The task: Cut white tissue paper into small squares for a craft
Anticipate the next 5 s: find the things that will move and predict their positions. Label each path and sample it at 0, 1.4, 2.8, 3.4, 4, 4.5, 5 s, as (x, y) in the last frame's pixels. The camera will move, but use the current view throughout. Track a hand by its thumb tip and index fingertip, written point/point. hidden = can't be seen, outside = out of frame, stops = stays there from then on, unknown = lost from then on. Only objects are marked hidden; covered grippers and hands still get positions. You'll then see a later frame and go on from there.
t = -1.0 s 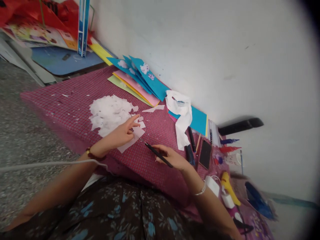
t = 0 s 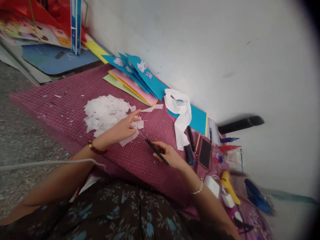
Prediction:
black-handled scissors: (153, 146) (151, 154) (155, 151) (147, 150) (159, 154) (175, 157) (150, 159)
tapered white tissue strip: (153, 108) (153, 108) (153, 108) (153, 108) (153, 108) (159, 108) (127, 137)
right hand: (152, 155)/(149, 146) (148, 165)/(145, 146) (154, 164)/(149, 147) (144, 160)/(142, 146) (162, 168)/(154, 156) (180, 171)/(168, 152) (156, 176)/(143, 155)

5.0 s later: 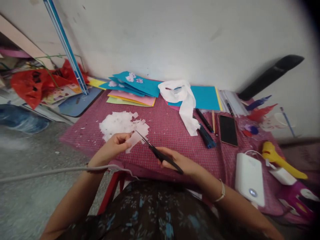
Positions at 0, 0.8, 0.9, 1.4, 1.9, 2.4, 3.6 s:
black-handled scissors: (156, 152) (156, 144) (157, 145) (154, 151) (154, 146) (156, 151) (157, 152)
left hand: (133, 144)/(125, 148) (129, 138)/(126, 139) (130, 138)/(126, 139) (134, 140)/(132, 139) (135, 140)/(133, 138) (131, 136)/(128, 136) (131, 136)/(127, 134)
right hand: (161, 164)/(152, 151) (157, 153)/(152, 147) (160, 154)/(154, 148) (156, 162)/(150, 151) (154, 154)/(152, 148) (158, 163)/(154, 152) (158, 163)/(153, 152)

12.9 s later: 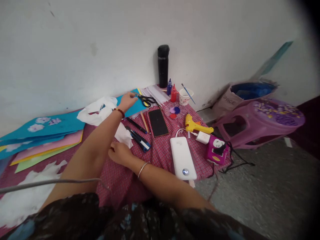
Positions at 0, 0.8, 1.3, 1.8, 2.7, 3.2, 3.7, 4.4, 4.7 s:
black-handled scissors: (145, 100) (151, 100) (149, 93) (156, 99) stops
blue and orange paper sheet: (122, 102) (122, 102) (122, 102) (122, 102) (122, 102) (122, 104) (118, 105) (108, 104) (105, 105)
left hand: (138, 99)/(136, 97) (146, 103)/(151, 100) (145, 95)/(151, 94) (148, 101)/(150, 94) (139, 111)/(143, 102) (136, 105)/(139, 98) (132, 110)/(131, 110) (126, 114)/(124, 115) (129, 114)/(126, 114)

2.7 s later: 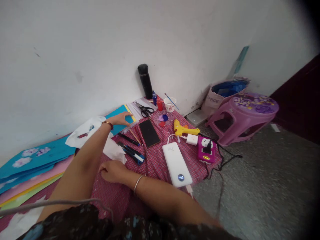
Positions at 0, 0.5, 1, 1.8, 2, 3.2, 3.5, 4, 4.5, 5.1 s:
blue and orange paper sheet: (115, 119) (112, 121) (103, 125) (84, 129) (82, 130) (84, 129) (83, 129) (86, 126) (86, 128) (72, 129)
left hand: (130, 125)/(133, 116) (126, 120)/(128, 113) (123, 125)/(122, 126) (117, 130)/(115, 132) (120, 130)/(117, 131) (112, 128)/(113, 130) (111, 126)/(114, 128) (109, 126)/(111, 124) (110, 127)/(115, 126) (106, 130)/(102, 127)
right hand: (103, 172)/(99, 173) (103, 173)/(99, 173) (107, 172)/(102, 172) (116, 116)/(116, 117) (107, 108)/(104, 115) (115, 113)/(115, 110) (108, 124)/(108, 122) (112, 118)/(112, 120) (111, 118)/(115, 121) (107, 115)/(108, 117)

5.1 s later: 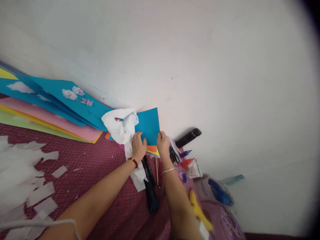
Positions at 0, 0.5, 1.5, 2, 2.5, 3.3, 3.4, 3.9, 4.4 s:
blue and orange paper sheet: (144, 125) (173, 112) (146, 180) (136, 173) (112, 176) (102, 194) (102, 195) (101, 193) (101, 191)
left hand: (144, 139)/(143, 133) (152, 135)/(150, 130) (97, 204)/(102, 183) (114, 209)/(112, 193) (98, 212)/(99, 199) (107, 225)/(114, 180) (108, 224)/(116, 186) (103, 217)/(114, 189) (104, 216)/(114, 187)
right hand: (160, 134)/(158, 135) (192, 140)/(192, 142) (184, 236)/(169, 176) (140, 239)/(159, 183) (99, 229)/(113, 189) (100, 235)/(117, 188) (101, 237)/(117, 189) (102, 238)/(119, 187) outside/(119, 188)

